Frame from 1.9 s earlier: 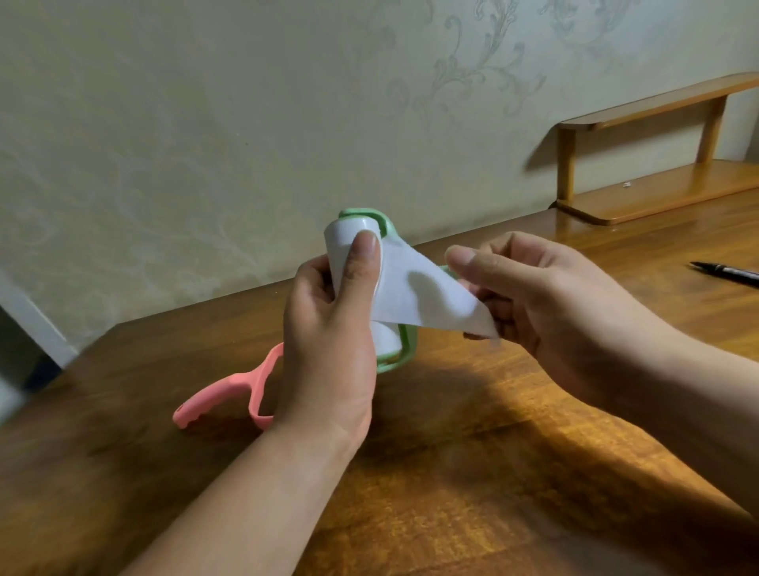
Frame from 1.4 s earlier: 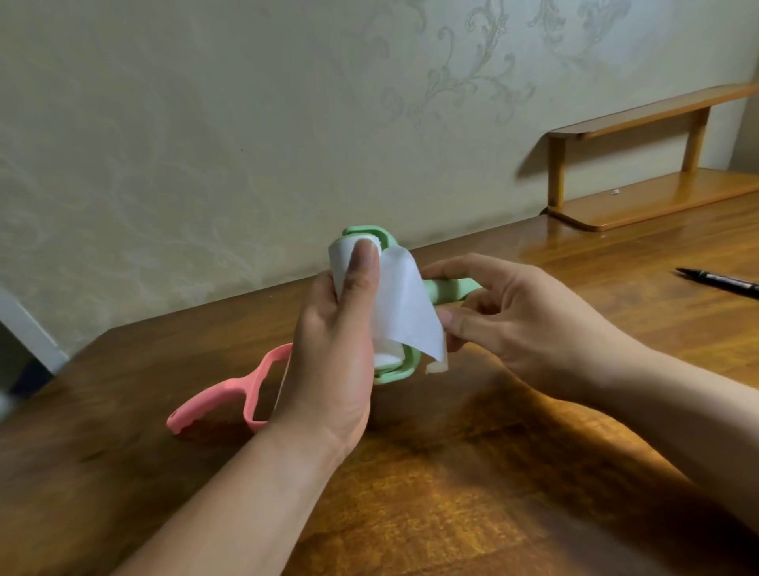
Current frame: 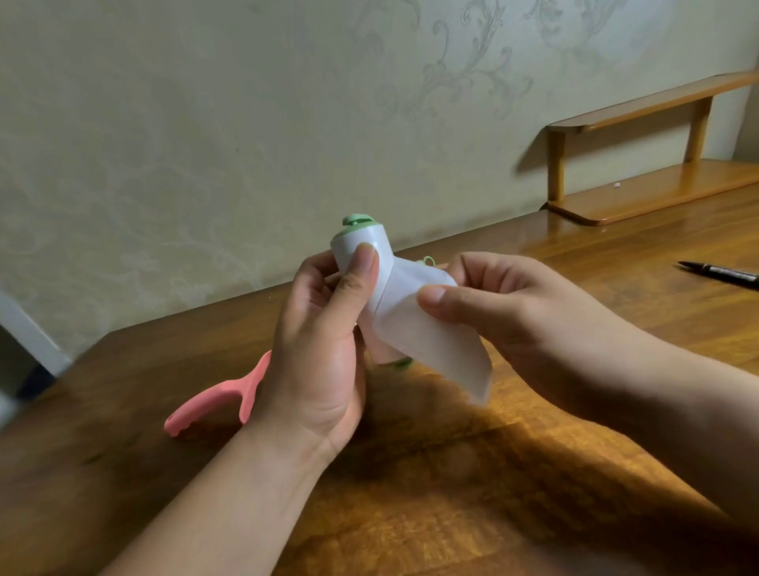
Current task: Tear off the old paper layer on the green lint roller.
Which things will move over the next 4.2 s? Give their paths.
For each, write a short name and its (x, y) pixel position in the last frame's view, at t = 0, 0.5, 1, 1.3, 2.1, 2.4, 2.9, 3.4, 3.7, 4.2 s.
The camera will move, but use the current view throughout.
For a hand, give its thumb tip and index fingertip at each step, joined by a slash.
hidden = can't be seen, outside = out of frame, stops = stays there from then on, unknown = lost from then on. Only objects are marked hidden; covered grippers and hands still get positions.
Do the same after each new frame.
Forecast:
green lint roller: (375, 292) (373, 293) (362, 301) (360, 280) (370, 274) (395, 282) (393, 290) (406, 298) (385, 289) (396, 286)
wide white paper sheet: (434, 323) (451, 319) (443, 314) (440, 310) (431, 340) (452, 353) (424, 347) (426, 348) (426, 349) (440, 355)
left hand: (364, 254)/(368, 257) (353, 251)/(377, 257) (327, 252)/(380, 260) (364, 255)/(352, 245) (389, 252)/(370, 240) (442, 275)/(385, 240) (436, 294)/(372, 242) (447, 305)/(388, 253) (441, 285)/(372, 251) (447, 288)/(388, 251)
right hand: (425, 294)/(452, 323) (446, 300)/(442, 323) (448, 294)/(427, 305) (436, 292)/(471, 303) (450, 238)/(465, 258) (432, 257)/(454, 264) (451, 271)/(441, 274) (459, 276)/(479, 293) (464, 266)/(467, 273) (463, 248)/(449, 254)

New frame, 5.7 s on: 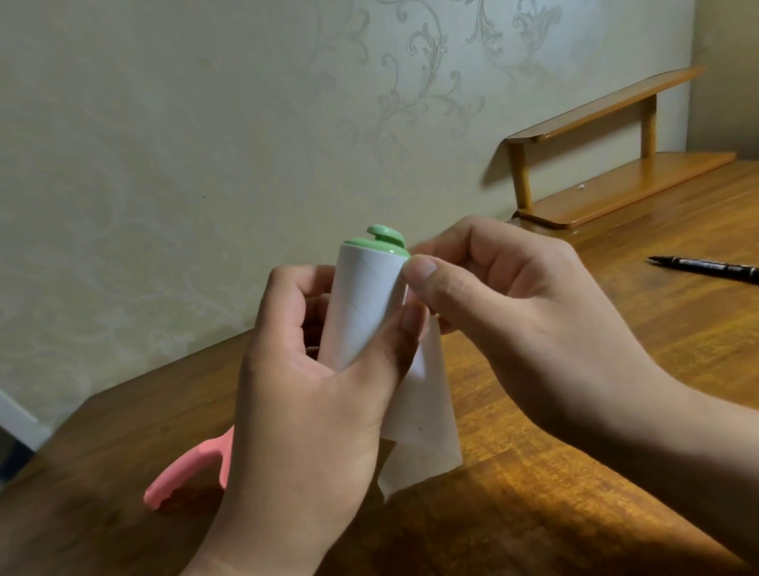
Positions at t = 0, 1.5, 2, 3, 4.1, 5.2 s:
green lint roller: (362, 315) (347, 312) (319, 299) (325, 318) (334, 320) (308, 323)
wide white paper sheet: (423, 410) (385, 387) (392, 377) (418, 340) (417, 393) (418, 374)
left hand: (424, 301)/(361, 265) (310, 286)/(381, 303) (304, 291)/(323, 268) (328, 305)/(320, 291) (324, 291)/(354, 299) (310, 297)/(310, 314)
right hand: (416, 267)/(406, 288) (385, 329)/(400, 353) (376, 362)/(388, 341) (415, 341)/(409, 307) (409, 364)/(433, 391) (427, 351)/(440, 369)

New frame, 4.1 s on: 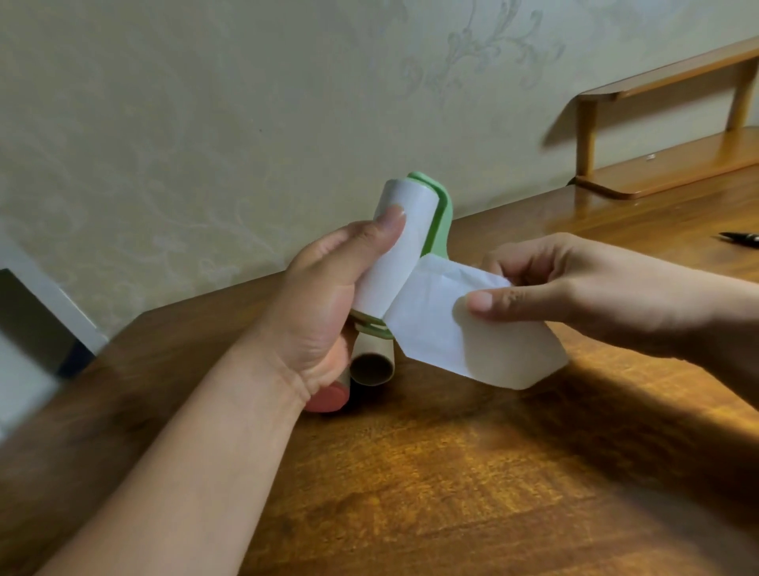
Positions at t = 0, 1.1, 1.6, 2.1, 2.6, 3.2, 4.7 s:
green lint roller: (397, 252) (369, 254) (364, 246) (344, 238) (336, 240) (319, 234) (440, 218)
wide white paper sheet: (472, 327) (469, 313) (470, 308) (484, 302) (479, 293) (485, 322) (527, 314)
left hand: (397, 219)/(415, 236) (377, 226)/(368, 247) (338, 206)/(382, 240) (310, 208)/(351, 218) (300, 191)/(348, 212) (311, 207)/(332, 211) (487, 244)/(409, 170)
right hand: (475, 294)/(493, 323) (488, 288)/(496, 309) (492, 281)/(528, 300) (506, 272)/(509, 288) (492, 301)/(490, 281) (483, 292)/(480, 294) (482, 221)/(456, 228)

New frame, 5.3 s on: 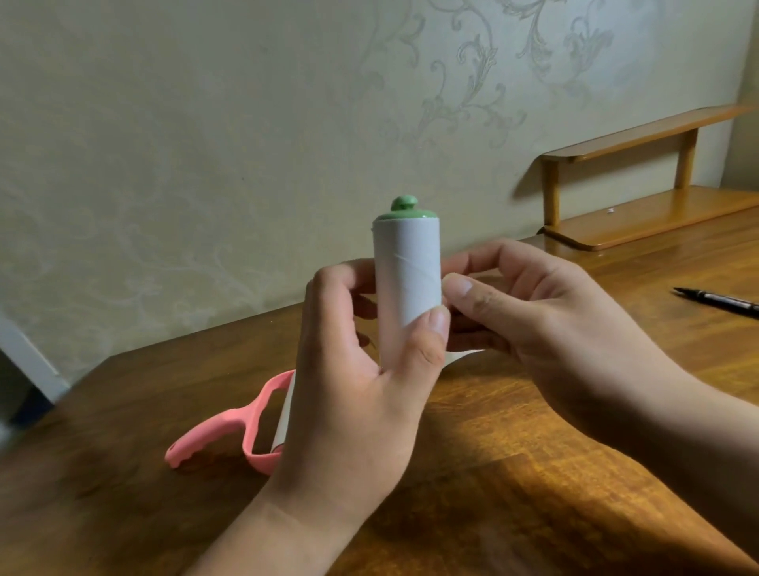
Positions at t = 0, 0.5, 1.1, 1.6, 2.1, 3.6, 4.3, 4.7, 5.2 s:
green lint roller: (407, 293) (403, 305) (403, 303) (408, 307) (403, 299) (408, 313) (406, 316) (424, 322) (420, 312)
left hand: (438, 311)/(391, 269) (435, 338)/(383, 250) (428, 330)/(388, 254) (424, 335)/(396, 258) (415, 325)/(376, 258) (437, 340)/(390, 268) (445, 330)/(383, 264) (409, 310)/(411, 276) (431, 315)/(401, 227)
right hand: (452, 285)/(438, 287) (452, 278)/(447, 301) (467, 269)/(465, 260) (480, 270)/(467, 275) (463, 281)/(465, 277) (457, 274)/(465, 286) (449, 280)/(461, 287) (473, 253)/(456, 256) (483, 253)/(467, 266)

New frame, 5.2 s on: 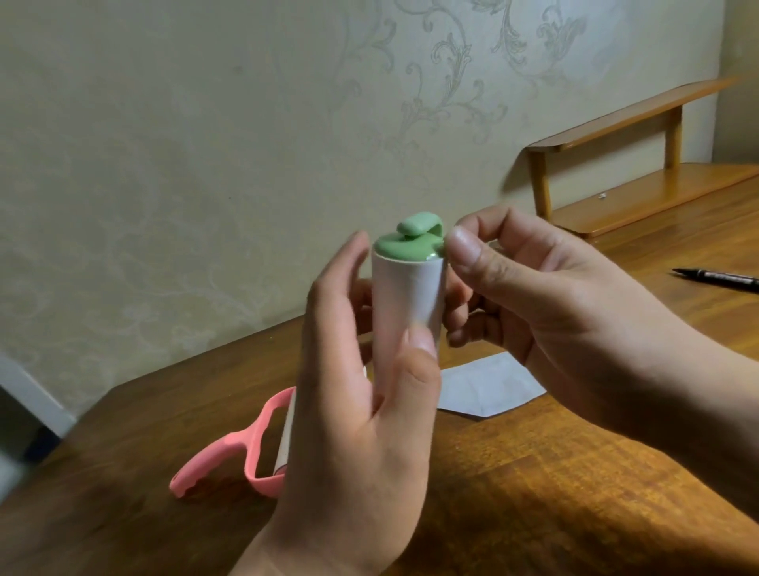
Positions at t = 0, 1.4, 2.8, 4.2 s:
green lint roller: (407, 321) (394, 346) (382, 305) (405, 316)
left hand: (417, 322)/(381, 235) (387, 315)/(412, 294) (414, 313)/(369, 249) (377, 305)/(409, 286)
right hand: (464, 255)/(452, 269) (419, 310)/(428, 308) (434, 298)/(429, 280) (480, 267)/(452, 266)

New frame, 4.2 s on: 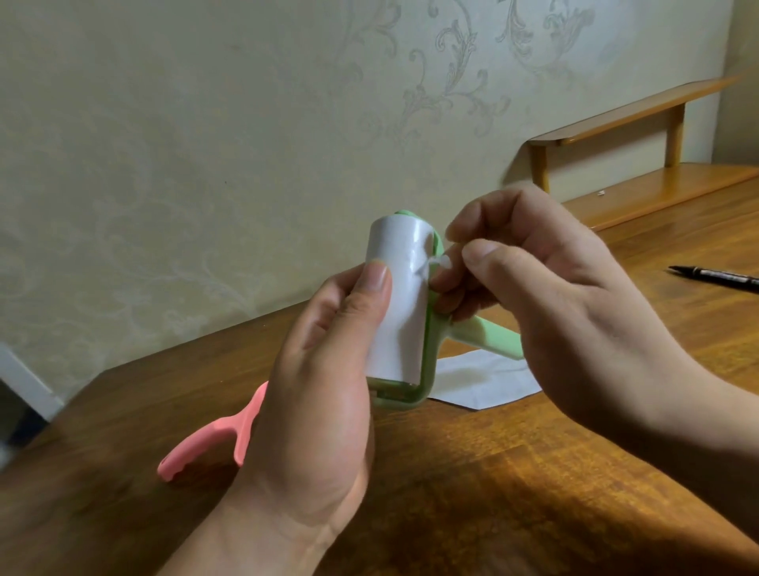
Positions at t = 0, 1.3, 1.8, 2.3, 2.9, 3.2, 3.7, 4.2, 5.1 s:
green lint roller: (401, 303) (377, 290) (364, 295) (348, 286) (341, 306) (334, 301) (320, 309) (308, 293) (303, 296)
narrow white paper strip: (439, 261) (422, 279) (426, 295) (406, 291) (408, 310) (412, 305) (421, 306) (449, 292) (468, 350)
left hand: (372, 290)/(406, 273) (394, 294)/(375, 253) (334, 282)/(365, 278) (328, 269)/(364, 273) (353, 276)/(348, 283) (316, 273)/(344, 279) (315, 263)/(335, 278) (291, 266)/(314, 270) (287, 287)/(310, 287)
right hand: (479, 253)/(450, 251) (440, 267)/(428, 293) (465, 275)/(450, 305) (454, 274)/(439, 291) (444, 269)/(479, 296) (462, 276)/(470, 294) (480, 249)/(470, 254) (506, 245)/(503, 246) (452, 318)/(454, 332)

